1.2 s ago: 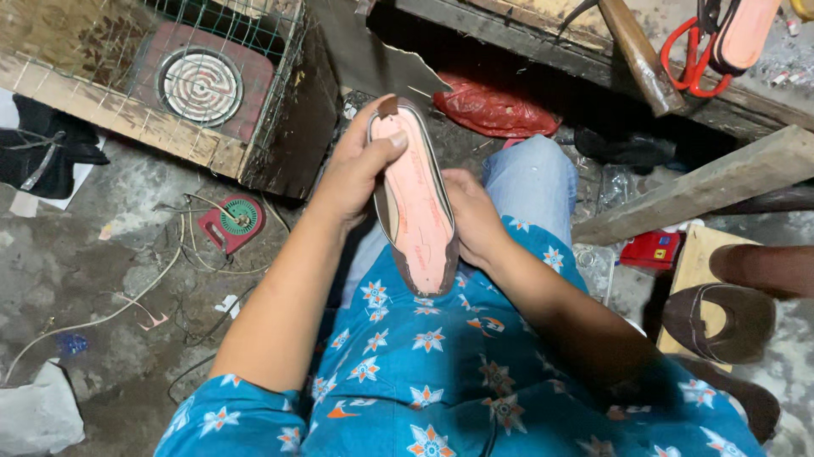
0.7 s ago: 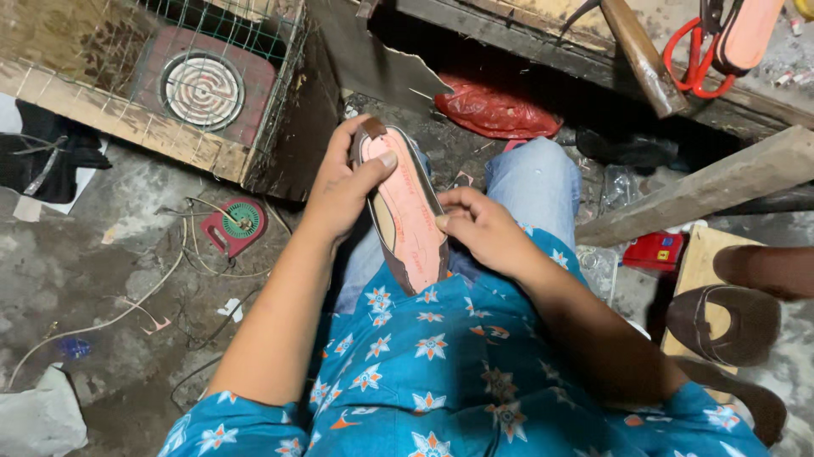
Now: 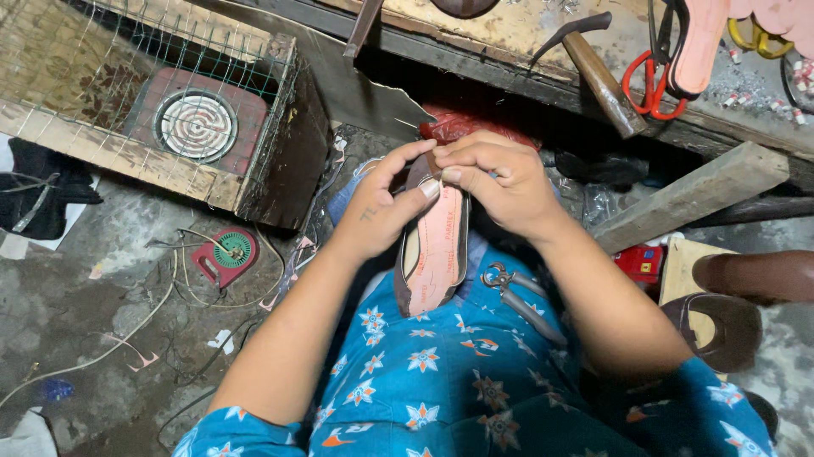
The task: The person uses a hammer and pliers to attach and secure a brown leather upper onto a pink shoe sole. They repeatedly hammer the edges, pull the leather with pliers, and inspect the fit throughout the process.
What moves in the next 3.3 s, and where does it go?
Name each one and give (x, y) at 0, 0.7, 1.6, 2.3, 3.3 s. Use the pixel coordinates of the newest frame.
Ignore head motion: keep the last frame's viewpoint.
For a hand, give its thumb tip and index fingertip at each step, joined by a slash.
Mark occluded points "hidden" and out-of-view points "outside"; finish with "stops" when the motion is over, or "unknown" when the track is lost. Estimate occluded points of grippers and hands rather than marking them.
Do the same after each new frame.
brown leather shoe with pink sole: (430, 235) (411, 215) (450, 214) (432, 151) (401, 151)
metal pliers: (519, 298) (508, 284) (502, 275) (486, 192) (458, 225)
left hand: (434, 191)/(435, 146) (420, 194)/(395, 120) (452, 236)/(457, 161) (443, 170)/(426, 85) (401, 168)/(396, 88)
right hand: (452, 174)/(444, 162) (508, 313)/(520, 265) (491, 310)/(462, 269) (463, 202)/(479, 171) (447, 236)/(422, 216)

